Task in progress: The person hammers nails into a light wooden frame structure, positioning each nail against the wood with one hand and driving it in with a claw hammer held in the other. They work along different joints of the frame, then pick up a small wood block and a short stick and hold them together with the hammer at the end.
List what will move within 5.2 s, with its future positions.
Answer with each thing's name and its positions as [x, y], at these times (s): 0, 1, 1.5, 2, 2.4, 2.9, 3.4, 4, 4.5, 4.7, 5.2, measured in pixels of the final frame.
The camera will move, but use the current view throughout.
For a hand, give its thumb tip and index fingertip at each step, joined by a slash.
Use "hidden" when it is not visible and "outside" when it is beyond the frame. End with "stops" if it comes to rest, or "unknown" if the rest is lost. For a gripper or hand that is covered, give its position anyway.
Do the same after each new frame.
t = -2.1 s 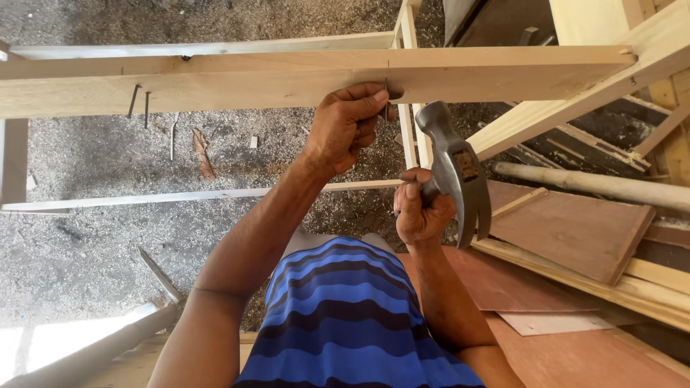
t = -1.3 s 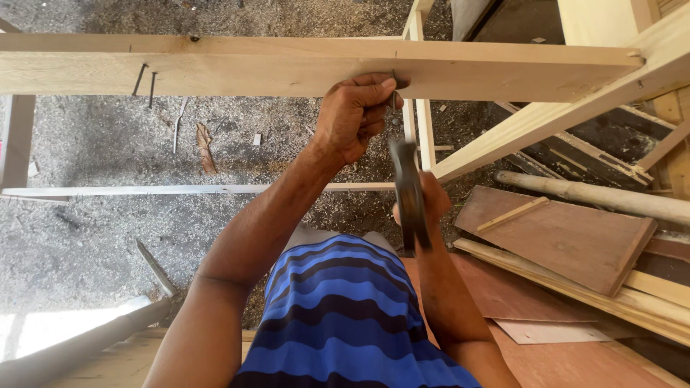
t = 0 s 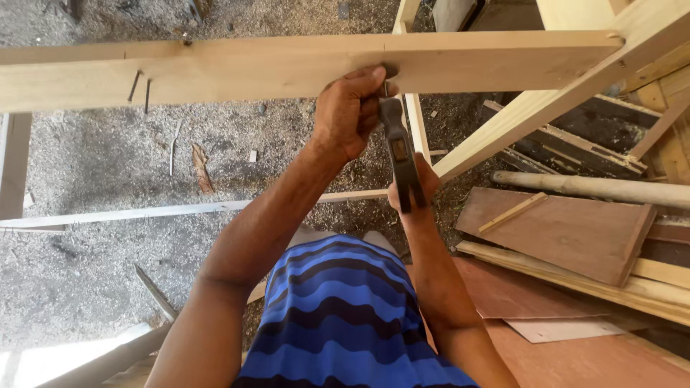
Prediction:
claw hammer: [402, 160] [415, 235] [423, 182] [428, 159] [448, 184] [472, 179] [455, 175] [438, 193] [407, 226] [402, 231] [404, 237]
steel nail: hidden hidden hidden hidden [377, 150] [395, 136] [380, 83] stops
bunch of nails: hidden hidden [360, 119] [370, 152] [358, 149] [361, 150] hidden hidden hidden hidden hidden
left hand: [377, 77]/[391, 72] [379, 76]/[391, 86] [364, 83]/[383, 99] [358, 108]/[388, 113] [341, 119]/[365, 116] [393, 145]/[397, 135] [374, 91]/[388, 78] [375, 95]/[387, 82] [375, 97]/[385, 84] [372, 98]/[384, 84] [374, 90]/[383, 81]
right hand: [396, 168]/[399, 164] [404, 195]/[404, 181] [395, 182]/[395, 171] [382, 169]/[387, 170] [393, 171]/[394, 174] [403, 155]/[404, 158] [406, 170]/[400, 178] [423, 212]/[414, 192] [394, 221]/[388, 195] [391, 229]/[385, 194] [395, 216]/[385, 177]

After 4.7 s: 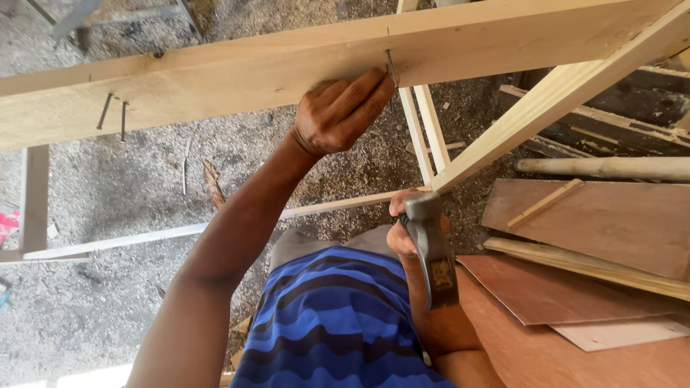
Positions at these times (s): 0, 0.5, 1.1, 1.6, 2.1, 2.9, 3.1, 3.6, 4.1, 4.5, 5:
claw hammer: [427, 244] [429, 250] [411, 188] [428, 251] [405, 166] [482, 201] [532, 177] [681, 160] outside outside [660, 138]
steel nail: [394, 79] [392, 76] [391, 83] [392, 80] [389, 78] [380, 88] stops
steel nail: hidden hidden hidden hidden hidden hidden hidden [534, 147] [606, 119] [644, 62] [648, 50]
left hand: [379, 94]/[391, 77] [380, 85]/[389, 73] [380, 84]/[394, 75] [367, 84]/[391, 75] [369, 81]/[390, 76] [437, 163]/[449, 139] [504, 158]/[509, 131] [500, 66]/[543, 123] [569, 139]/[604, 115] [602, 76]/[661, 50] [603, 69]/[660, 36]
right hand: [413, 243]/[403, 201] [416, 227]/[401, 182] [402, 190]/[394, 160] [407, 199]/[400, 174] [395, 170]/[394, 157] [429, 196]/[428, 185] [475, 181]/[469, 178] [563, 146]/[557, 161] [617, 122]/[613, 137] outside/[615, 147] [667, 167]/[583, 155]

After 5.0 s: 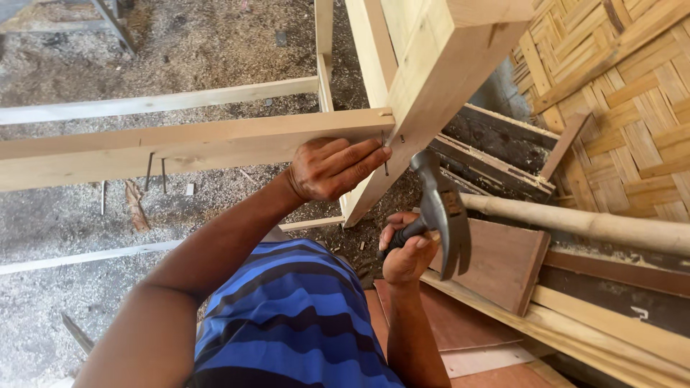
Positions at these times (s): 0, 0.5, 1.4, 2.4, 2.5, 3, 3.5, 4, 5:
claw hammer: [433, 213] [437, 242] [406, 219] [428, 315] [410, 250] [397, 208] [455, 224] [432, 209] [417, 240]
steel nail: [385, 154] [382, 156] [383, 147] [387, 151] [387, 153] [383, 141] stops
left hand: [364, 163]/[385, 147] [362, 162]/[384, 151] [367, 153]/[385, 142] [387, 158]/[383, 144] [387, 158]/[384, 142] [379, 152]/[382, 138] [357, 185]/[380, 153] [379, 213]/[396, 183] [371, 154]/[381, 150]
right hand: [424, 242]/[393, 219] [427, 264]/[397, 236] [403, 255]/[389, 228] [413, 296]/[392, 245] [406, 273]/[389, 231] [395, 232]/[381, 215] [374, 225]/[382, 202] [374, 222]/[376, 220] [411, 265]/[380, 250]

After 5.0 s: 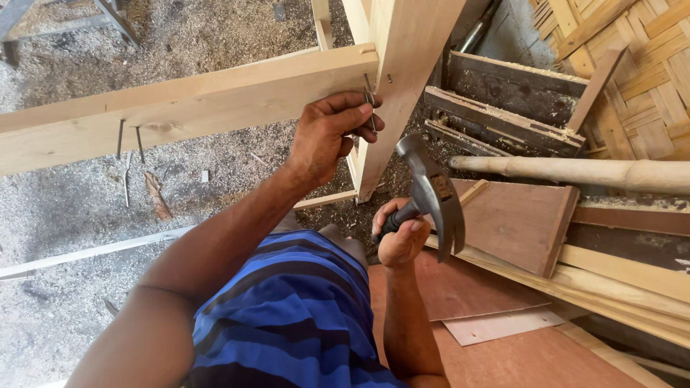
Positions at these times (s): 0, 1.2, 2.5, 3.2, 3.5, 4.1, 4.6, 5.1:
claw hammer: [425, 199] [400, 208] [383, 185] [283, 194] [160, 207] outside outside outside
bunch of nails: hidden hidden hidden [285, 204] [185, 224] outside outside outside
left hand: [366, 108]/[377, 103] [363, 100]/[376, 97] [365, 100]/[373, 106] [287, 176]/[287, 177] [168, 208]/[170, 196] outside outside outside
right hand: [419, 224]/[388, 214] [393, 218]/[365, 187] [388, 203]/[360, 173] [277, 198]/[288, 193] [167, 215]/[185, 216] outside outside outside

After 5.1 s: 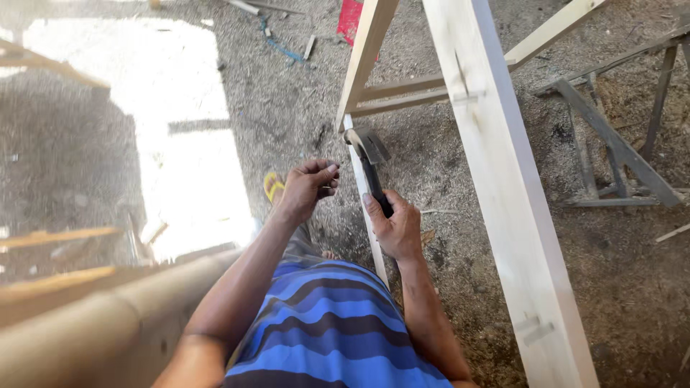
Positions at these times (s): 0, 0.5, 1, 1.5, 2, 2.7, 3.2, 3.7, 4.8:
claw hammer: [373, 181] outside outside outside outside outside outside outside outside
bunch of nails: [327, 188] [276, 4] outside outside outside outside outside outside hidden
left hand: [335, 164]/[339, 163] outside outside outside outside outside outside outside outside
right hand: [367, 197]/[370, 202] outside/[312, 13] outside outside outside outside outside outside outside

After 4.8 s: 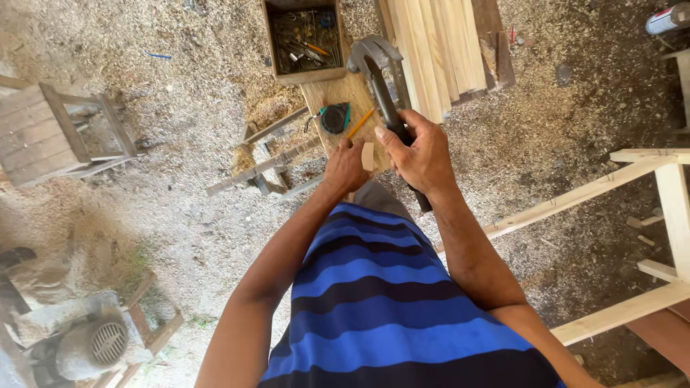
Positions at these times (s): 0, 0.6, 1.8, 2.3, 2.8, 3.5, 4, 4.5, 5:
claw hammer: [390, 113] [447, 98] outside outside outside outside outside outside outside
bunch of nails: hidden hidden [545, 31] hidden hidden outside outside hidden hidden
small wood block: [370, 156] [392, 127] [501, 15] outside outside outside outside outside outside
left hand: [380, 161]/[369, 124] [434, 137]/[404, 83] [587, 1]/outside outside outside outside outside outside outside
right hand: [369, 121]/[375, 118] [436, 119]/[440, 107] outside outside outside outside outside outside outside

